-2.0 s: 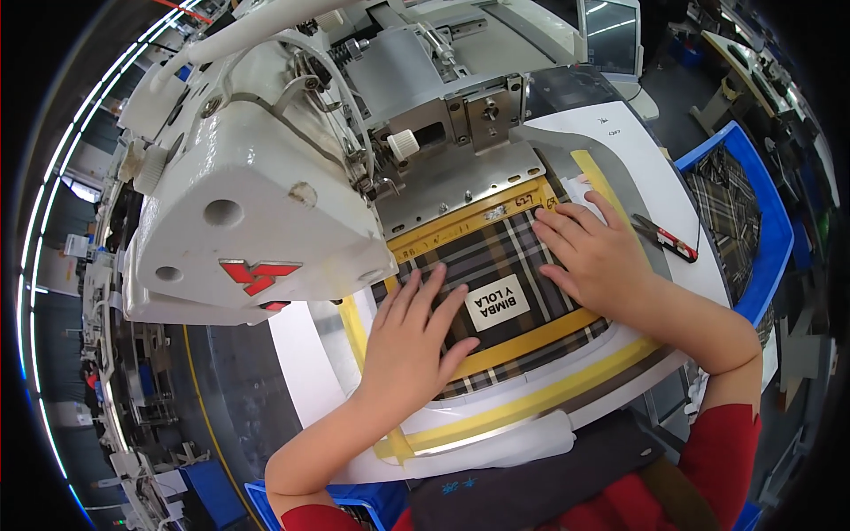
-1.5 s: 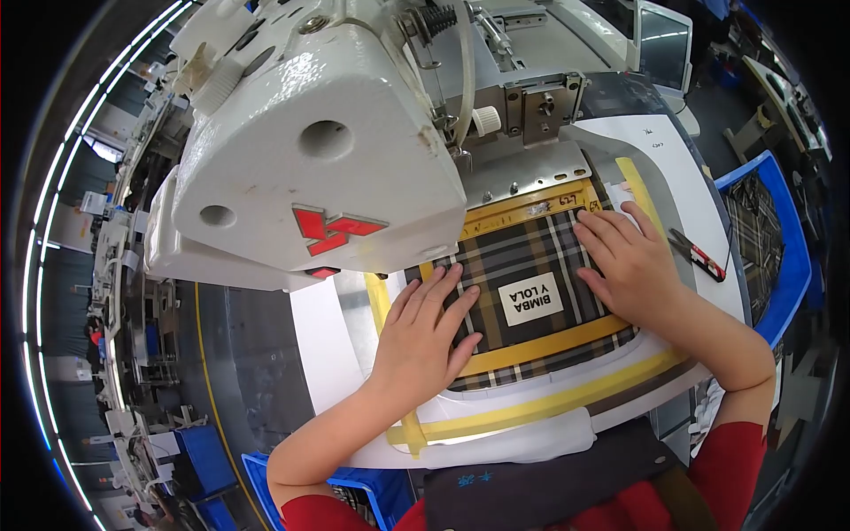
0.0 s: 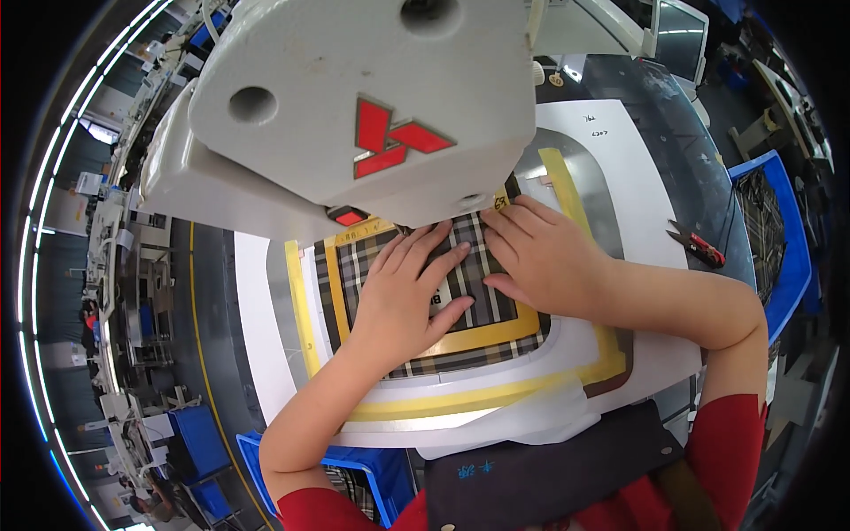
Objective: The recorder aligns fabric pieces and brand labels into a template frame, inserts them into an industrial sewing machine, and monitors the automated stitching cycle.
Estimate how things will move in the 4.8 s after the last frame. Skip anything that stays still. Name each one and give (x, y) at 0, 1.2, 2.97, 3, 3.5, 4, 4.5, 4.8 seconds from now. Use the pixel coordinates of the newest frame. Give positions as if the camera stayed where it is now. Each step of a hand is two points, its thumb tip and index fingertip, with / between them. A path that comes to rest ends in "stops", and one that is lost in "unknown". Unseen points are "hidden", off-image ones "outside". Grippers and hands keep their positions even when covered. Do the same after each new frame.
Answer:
plaid fabric panel with labeled pocket: (432, 285) (410, 273) (424, 246) (424, 248) (472, 182) stops
translucent white strip: (511, 422) (511, 422) (511, 422) (511, 422) (516, 339) (453, 377) (545, 372) (545, 372)
translucent white strip: hidden (518, 387) (518, 387) (518, 387) (518, 387) (430, 419) (496, 423) (496, 429)
red and black thread snips: (697, 246) (697, 246) (697, 246) (697, 246) (697, 246) (734, 264) (745, 263) (745, 263)
left hand: (468, 300)/(463, 247) (459, 352)/(468, 309) (447, 277)/(434, 231) (449, 282)/(438, 233) (492, 390)/(517, 360) (447, 378)/(466, 354) (490, 406)/(530, 382) (501, 421)/(537, 383)
right hand: (498, 279)/(491, 228) (519, 327)/(506, 309) (494, 239)/(490, 227) (494, 243)/(490, 230) (507, 250)/(502, 199) (719, 256)/(725, 238) (595, 221)/(583, 166) (586, 197)/(586, 184)

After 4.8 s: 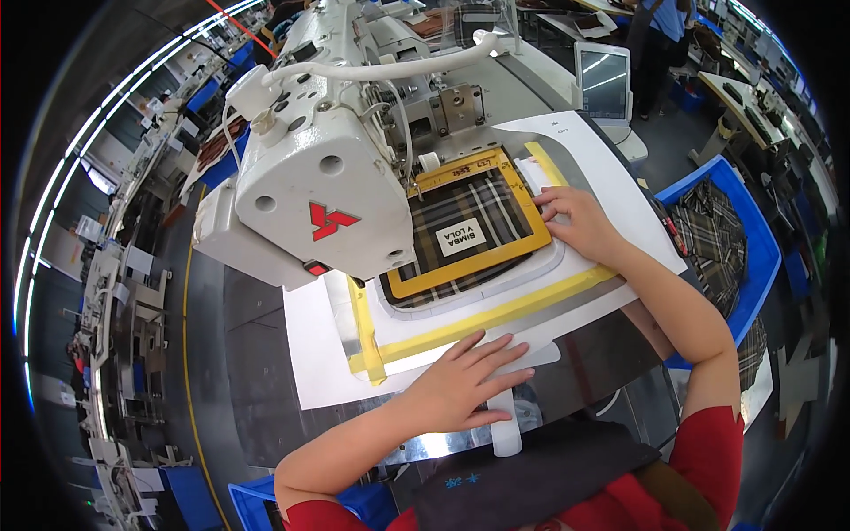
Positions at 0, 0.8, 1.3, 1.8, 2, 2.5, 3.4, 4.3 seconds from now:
plaid fabric panel with labeled pocket: (460, 231) (242, 304) outside hidden hidden hidden hidden hidden
translucent white strip: hidden (460, 377) (474, 362) (514, 300) (534, 271) (498, 264) (425, 282) hidden
translucent white strip: (534, 353) (534, 353) (534, 353) (534, 353) (534, 353) (479, 391) (471, 378) (471, 378)
translucent white strip: (503, 418) (513, 411) (513, 411) (515, 411) (492, 422) (429, 447) (470, 395) (470, 395)
left hand: (506, 413)/(529, 370) (209, 396)/(190, 384) outside/(263, 521) (508, 416)/(516, 395) (504, 398)/(509, 387) (474, 358)/(473, 344) (456, 322)/(439, 304) (445, 323)/(431, 284)
right hand: (545, 231)/(544, 221) (519, 350)/(508, 342) (535, 336)/(529, 332) (561, 262)/(557, 258) (572, 236)/(566, 229) (540, 239)/(537, 232) (442, 279)/(456, 268) (511, 238)/(533, 223)

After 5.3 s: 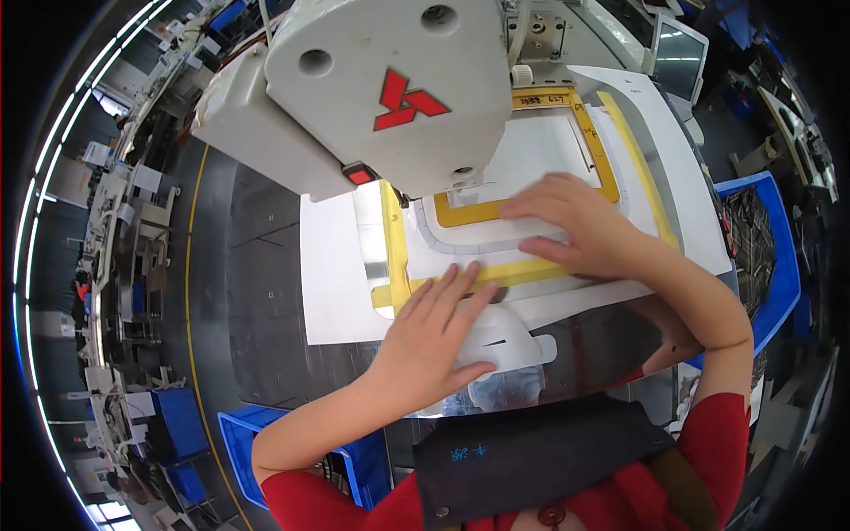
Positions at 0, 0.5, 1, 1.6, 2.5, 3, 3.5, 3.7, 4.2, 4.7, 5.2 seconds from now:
plain plaid fabric panel: hidden hidden hidden hidden (280, 379) (356, 348) (374, 305) (383, 300) (503, 251) (508, 197) (516, 181)
translucent white strip: (502, 332) (497, 316) (520, 330) (536, 327) (475, 362) (510, 365) stops
translucent white strip: (525, 353) (431, 375) (496, 383) stops
left hand: (491, 361)/(497, 287) (438, 326)/(472, 282) (217, 399)/(215, 383) (382, 363)/(378, 361) (253, 326)/(265, 331) (361, 266)/(353, 254) (386, 190)/(386, 168) (369, 200)/(367, 175) (386, 169)/(378, 151) (371, 182)/(367, 165) (446, 324)/(451, 292)
right hand: (525, 251)/(505, 211) (560, 299)/(543, 288) (589, 357)/(567, 325) (563, 314)/(554, 305) (514, 360)/(500, 350) (452, 301)/(423, 290) (437, 293)/(418, 278) (459, 289)/(435, 269) (604, 258)/(587, 242) (559, 110)/(560, 110) (589, 282)/(585, 256)

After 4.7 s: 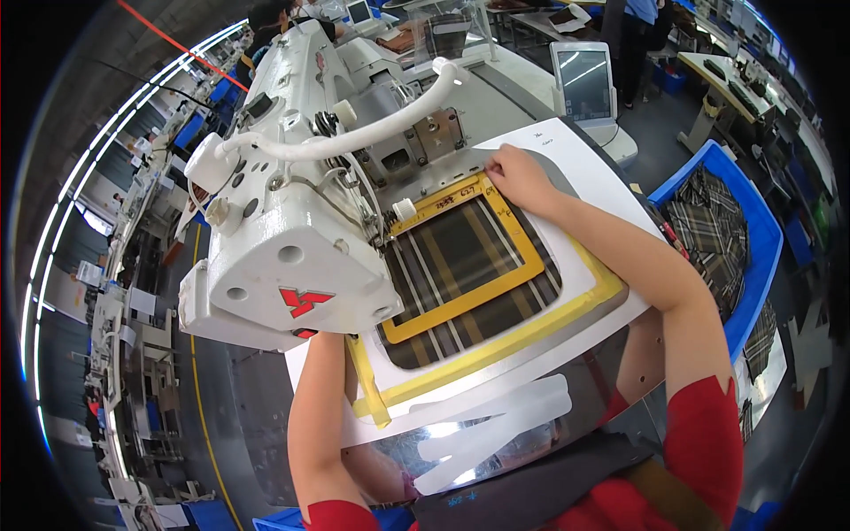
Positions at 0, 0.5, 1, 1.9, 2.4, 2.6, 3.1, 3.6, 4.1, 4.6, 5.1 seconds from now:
plaid pocket piece with brand label: hidden hidden hidden hidden hidden hidden hidden hidden hidden (682, 236) (695, 216)
left hand: (339, 291)/(333, 276) (430, 401)/(425, 373) (437, 394)/(429, 359) (401, 384)/(399, 361) (400, 381)/(400, 364) (400, 379)/(402, 362) (396, 379)/(399, 363) (398, 379)/(401, 362) stops
right hand: (488, 174)/(490, 174) (549, 328)/(538, 307) (543, 333)/(536, 308) (596, 296)/(590, 276) (724, 207)/(724, 216) (754, 207)/(754, 207) (708, 248)/(721, 265) (705, 266)/(710, 257) (712, 279)/(715, 252) (694, 271)/(706, 257) (716, 209)/(714, 208)

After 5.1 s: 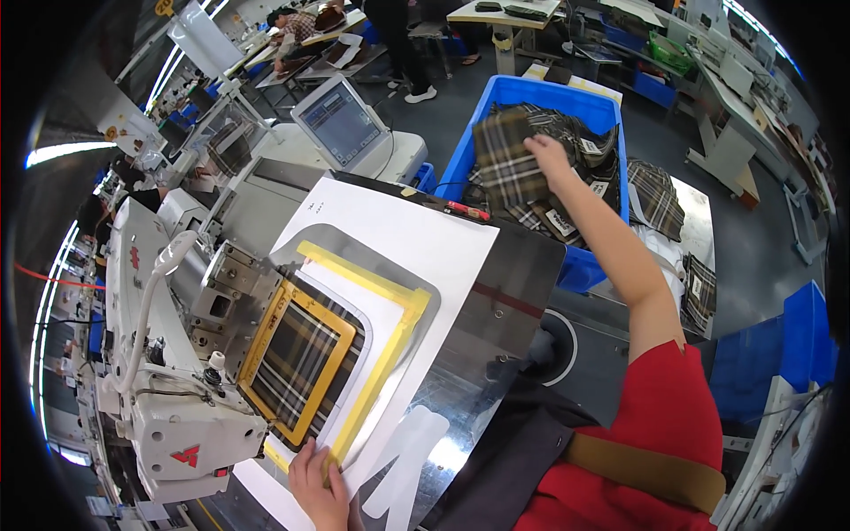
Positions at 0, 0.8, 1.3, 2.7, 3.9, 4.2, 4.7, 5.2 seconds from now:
plaid pocket piece with brand label: (509, 159) (375, 385) (358, 425) (292, 358) (306, 360) (287, 344) (686, 190) (699, 284)
plaid pocket piece with brand label: hidden hidden hidden hidden hidden hidden (587, 190) (560, 183)
left hand: (329, 466)/(323, 451) (279, 448)/(331, 385) (327, 447)/(323, 421) (408, 452)/(367, 412) (278, 414)/(259, 390) (286, 421)/(271, 401) (254, 410)/(249, 395) (256, 411)/(251, 396)
right hand: (523, 138)/(524, 138) (426, 419)/(392, 427) (361, 359)/(368, 361) (295, 295)/(296, 285) (301, 319)/(300, 302) (318, 282)/(331, 282) (702, 210)/(702, 208) (560, 192)/(569, 178)

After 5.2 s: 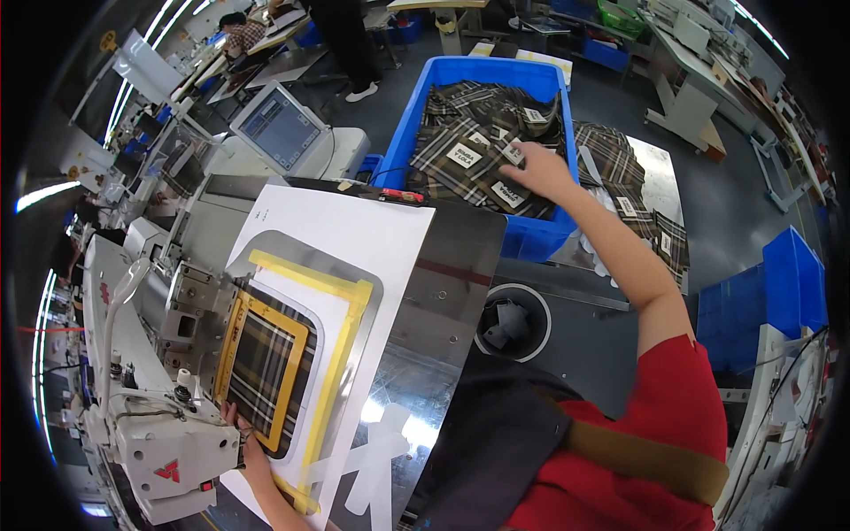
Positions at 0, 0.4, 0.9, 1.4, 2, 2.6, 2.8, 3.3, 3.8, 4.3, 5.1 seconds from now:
plaid pocket piece with brand label: (511, 155) (490, 132) (336, 300) (372, 282) (299, 360) (304, 330) (305, 324) (308, 316) (305, 318) (302, 312) (305, 322)
left hand: (237, 419)/(231, 405) (235, 418)/(230, 404) (244, 411)/(235, 397) (256, 420)/(238, 405) (258, 423)/(229, 398) (274, 420)/(247, 400) (279, 422)/(257, 400) (281, 422)/(263, 401) (267, 412)/(253, 394) (260, 403)/(244, 385) (265, 411)/(244, 387)
right hand: (506, 164)/(516, 149) (495, 134)/(500, 135) (400, 296)/(378, 308) (336, 264)/(339, 253) (251, 337)/(248, 327) (302, 426)/(287, 424) (306, 424)/(288, 423) (303, 419)/(285, 418) (301, 416)/(287, 414) (298, 412)/(284, 409) (300, 419)/(287, 415)

